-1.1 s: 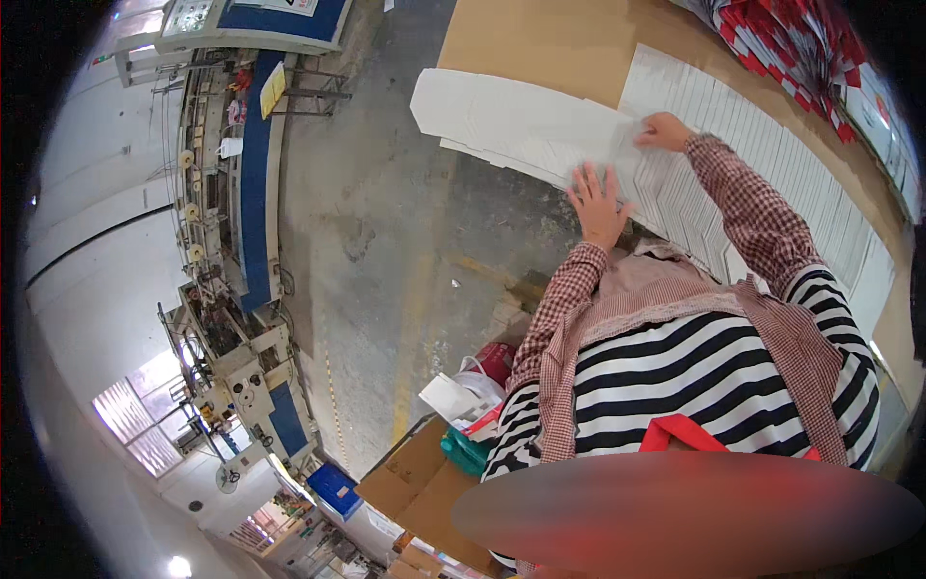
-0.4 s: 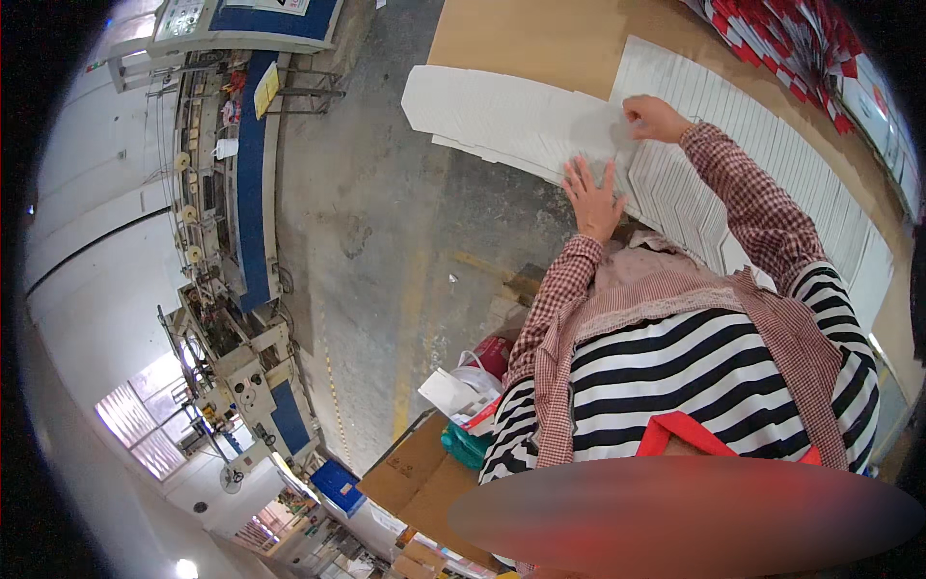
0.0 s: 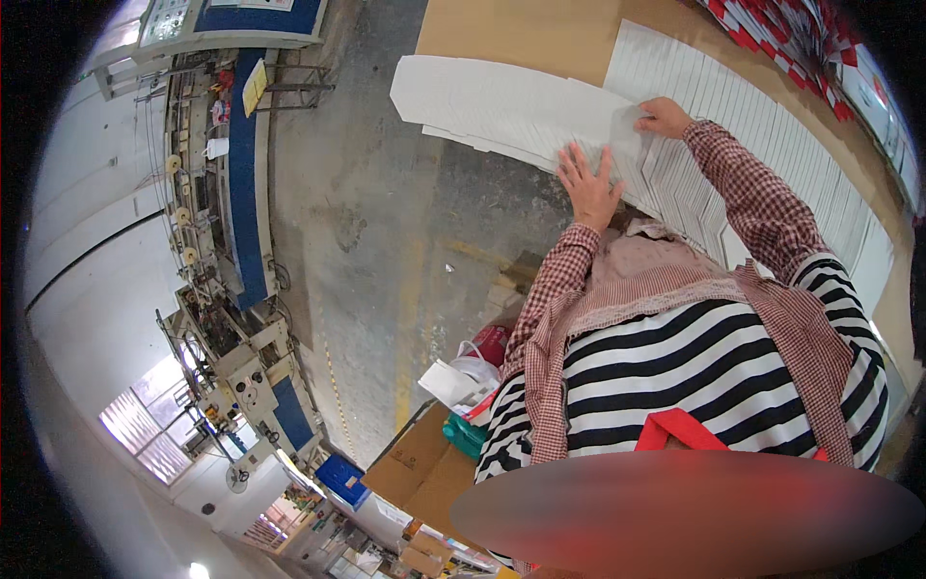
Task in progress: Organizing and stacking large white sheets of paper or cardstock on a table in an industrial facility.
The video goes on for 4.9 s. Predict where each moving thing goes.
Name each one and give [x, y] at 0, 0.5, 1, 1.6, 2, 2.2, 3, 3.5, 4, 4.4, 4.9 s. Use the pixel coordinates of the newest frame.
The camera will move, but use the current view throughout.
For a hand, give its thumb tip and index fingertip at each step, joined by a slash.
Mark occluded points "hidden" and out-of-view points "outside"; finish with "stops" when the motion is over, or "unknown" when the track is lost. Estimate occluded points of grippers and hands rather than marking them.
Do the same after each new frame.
fanned row of white die-cut cardstock sheets: [642, 162] [647, 164] [649, 166] [659, 168] [664, 174] [666, 170] [657, 170] [686, 192] [714, 216] [710, 225] [716, 225]
left hand: [623, 182]/[606, 147] [633, 193]/[615, 157] [636, 191]/[617, 157] [638, 193]/[615, 158] [643, 196]/[625, 158] [643, 200]/[623, 162] [636, 187]/[618, 157] [620, 151]/[606, 152] [567, 133]/[574, 138] [609, 179]/[606, 181] [637, 177]/[629, 179]
right hand: [638, 125]/[647, 116] [649, 122]/[655, 112] [661, 119]/[670, 121] [660, 123]/[670, 127] [667, 123]/[669, 117] [654, 122]/[655, 112] [654, 123]/[666, 120] [814, 265]/[822, 259] [816, 286]/[824, 280] [793, 337]/[776, 326] [798, 316]/[794, 285]

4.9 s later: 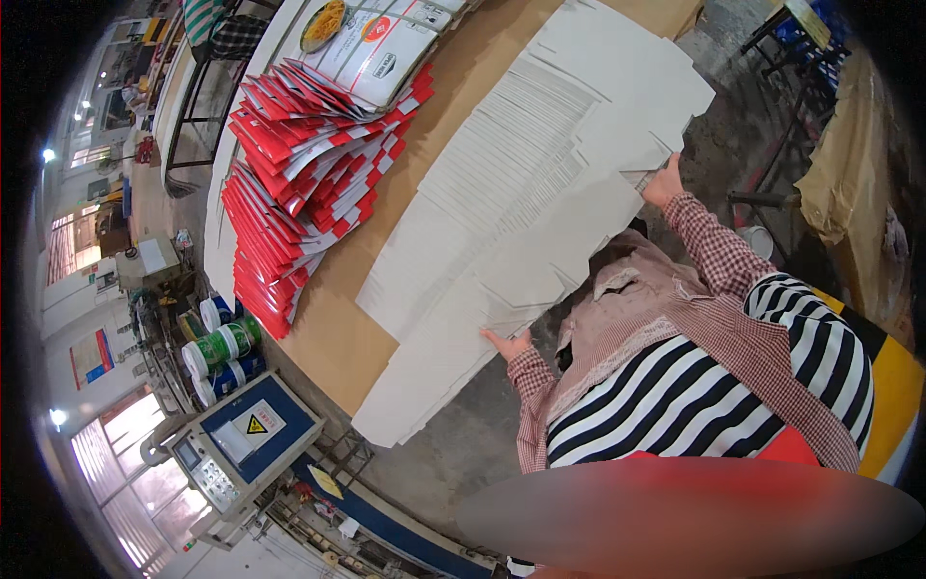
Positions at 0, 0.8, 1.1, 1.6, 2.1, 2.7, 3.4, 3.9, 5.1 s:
fanned row of white die-cut cardstock sheets: [561, 239] [545, 238] [549, 230] [530, 233] [511, 256] [503, 262] [502, 271] [493, 280] [472, 302]
left hand: [482, 327]/[492, 320] [483, 312]/[487, 310] [485, 307]/[498, 303] [492, 333]/[494, 328] [444, 291]/[435, 282] [422, 299]/[420, 291] [405, 332]/[405, 326] [392, 346]/[394, 342] [377, 366]/[381, 361]
right hand: [673, 151]/[640, 148] [673, 133]/[638, 133] [673, 180]/[637, 177] [650, 177]/[612, 176] [588, 250]/[603, 222] [619, 259]/[592, 247] [572, 285]/[547, 280] [521, 321]/[499, 318] [452, 376]/[462, 359]

